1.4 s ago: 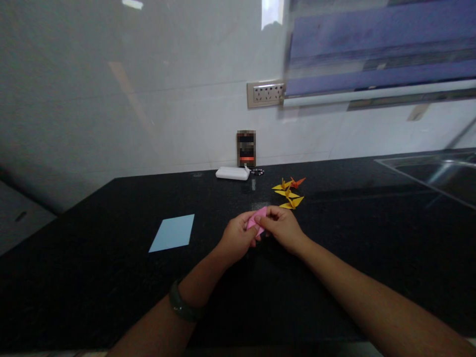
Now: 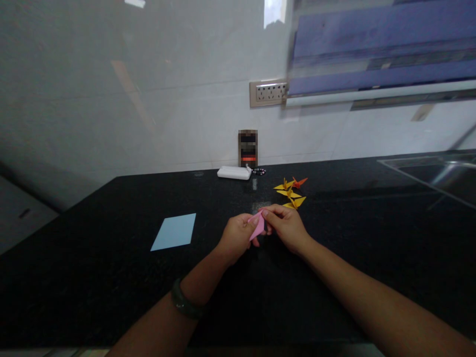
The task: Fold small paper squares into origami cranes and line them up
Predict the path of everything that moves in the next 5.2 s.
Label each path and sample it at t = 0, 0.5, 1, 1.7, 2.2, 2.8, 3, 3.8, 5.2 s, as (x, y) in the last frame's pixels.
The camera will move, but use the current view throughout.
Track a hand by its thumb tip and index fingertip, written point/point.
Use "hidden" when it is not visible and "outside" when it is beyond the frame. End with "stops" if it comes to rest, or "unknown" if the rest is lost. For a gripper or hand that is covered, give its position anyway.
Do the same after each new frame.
pink origami paper: (258, 225) (258, 227) (258, 223) (254, 222) (251, 228) (251, 235) (250, 232) (256, 220) (252, 210)
left hand: (261, 216)/(263, 226) (260, 222)/(263, 228) (262, 223)/(263, 227) (257, 218)/(249, 208) (257, 214)/(252, 219) (255, 212)/(249, 228) (241, 203)/(250, 222) (257, 215)/(252, 228) (260, 215)/(256, 210)
right hand: (262, 211)/(258, 213) (257, 216)/(258, 219) (263, 209)/(259, 216) (257, 218)/(257, 225) (253, 226)/(258, 234) (251, 233)/(257, 238) (251, 232)/(257, 236) (257, 219)/(262, 225) (266, 217)/(256, 207)

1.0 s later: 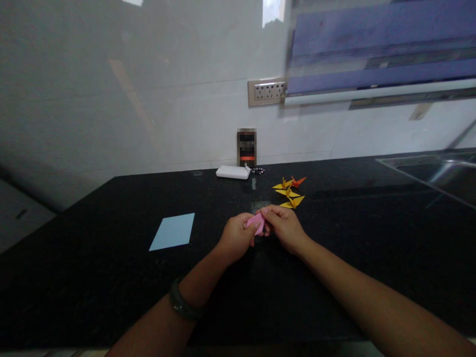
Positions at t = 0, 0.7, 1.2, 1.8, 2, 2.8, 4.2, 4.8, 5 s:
pink origami paper: (257, 222) (253, 221) (250, 227) (249, 234) (249, 231) (254, 220) (251, 209) (244, 208) (244, 209)
left hand: (261, 223)/(261, 226) (256, 218)/(248, 207) (255, 214)/(250, 219) (254, 211)/(247, 228) (240, 203)/(248, 222) (255, 215)/(251, 228) (258, 215)/(254, 209) (256, 212)/(256, 206) (253, 211)/(259, 210)
right hand: (261, 209)/(258, 216) (255, 218)/(256, 224) (252, 226)/(256, 234) (250, 233)/(255, 238) (250, 231)/(256, 235) (255, 218)/(261, 225) (265, 216)/(255, 207) (257, 225)/(248, 217) (259, 221)/(250, 218)

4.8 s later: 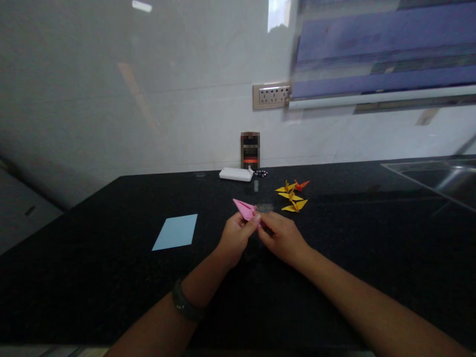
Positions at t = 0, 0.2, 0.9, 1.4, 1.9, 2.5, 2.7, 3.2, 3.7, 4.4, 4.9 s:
pink origami paper: (247, 210) (247, 211) (257, 212) (259, 219) stops
left hand: (258, 215)/(259, 208) (256, 213)/(262, 212) (262, 220)/(262, 217) (263, 223)/(267, 218) (264, 222)/(266, 216) (264, 223)/(268, 214) (264, 223)/(267, 213) (265, 223)/(268, 214) (263, 222)/(266, 213) (260, 226)/(268, 216) (256, 224)/(264, 214)
right hand: (260, 228)/(250, 219) (261, 223)/(253, 221) (267, 217)/(264, 220) (264, 219)/(262, 208) (270, 214)/(263, 206) (268, 214)/(261, 206) (268, 213)/(260, 204) (267, 214)/(259, 206) (271, 212)/(265, 212) (269, 210)/(268, 217) (269, 213)/(269, 218)

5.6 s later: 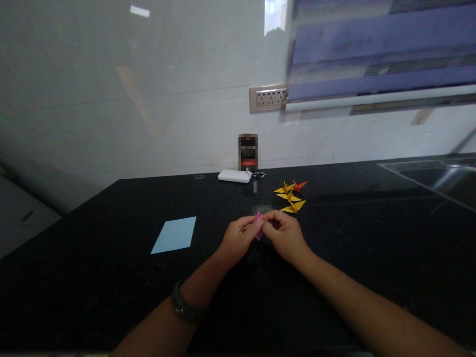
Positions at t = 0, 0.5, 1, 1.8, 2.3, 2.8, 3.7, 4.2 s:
left hand: (261, 221)/(266, 221) (260, 219)/(265, 218) (256, 219)/(260, 218) (249, 216)/(254, 213) (250, 221)/(258, 214) (250, 218)/(253, 213) (253, 221)/(254, 217) (256, 221)/(256, 218)
right hand: (261, 222)/(260, 224) (259, 225)/(259, 229) (261, 225)/(260, 228) (260, 223)/(261, 229) (259, 225)/(264, 233) (264, 226)/(267, 232) (261, 225)/(263, 226) (258, 227)/(257, 220)

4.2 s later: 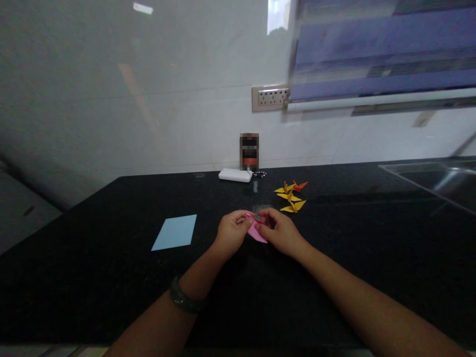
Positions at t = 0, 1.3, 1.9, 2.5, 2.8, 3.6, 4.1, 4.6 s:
pink origami paper: (256, 229) (263, 222) (262, 220) (260, 220) (259, 221) (258, 219) (261, 221) (265, 239)
left hand: (257, 220)/(256, 216) (258, 217)/(264, 222) (258, 218)/(263, 222) (257, 216)/(261, 220) (259, 217)/(258, 221) (258, 216)/(256, 221) (262, 219)/(259, 225) (261, 221)/(259, 221)
right hand: (258, 226)/(257, 218) (260, 217)/(258, 220) (260, 222)/(255, 215) (258, 232)/(252, 212) (257, 230)/(251, 215) (259, 215)/(260, 221) (261, 214)/(266, 223) (259, 229)/(264, 234)

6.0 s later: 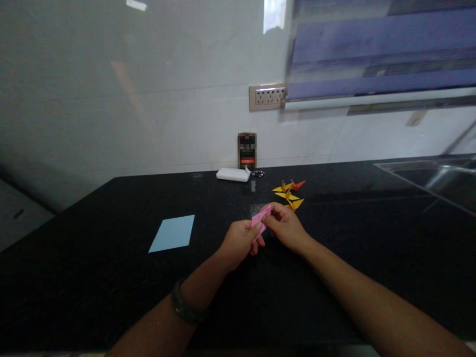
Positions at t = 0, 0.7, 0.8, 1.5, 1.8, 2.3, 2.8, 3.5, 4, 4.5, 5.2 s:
pink origami paper: (261, 220) (260, 227) (259, 231) (261, 236) (257, 227) (259, 229) (260, 229) (257, 229) (258, 231) (258, 236) (254, 226)
left hand: (265, 222)/(264, 241) (262, 219)/(263, 229) (260, 218)/(262, 226) (264, 224)/(263, 227) (256, 218)/(257, 221) (258, 220)/(259, 222) (261, 221)/(261, 222) (260, 222)/(260, 221) (261, 223)/(262, 221) (263, 227)/(263, 228) (255, 217)/(255, 218)
right hand: (261, 216)/(261, 215) (264, 211)/(261, 220) (261, 214)/(259, 225) (261, 215)/(255, 220) (261, 213)/(261, 217) (259, 215)/(262, 218) (260, 215)/(262, 218) (259, 220)/(260, 220) (259, 219)/(261, 223) (256, 221)/(261, 224) (256, 218)/(261, 228)

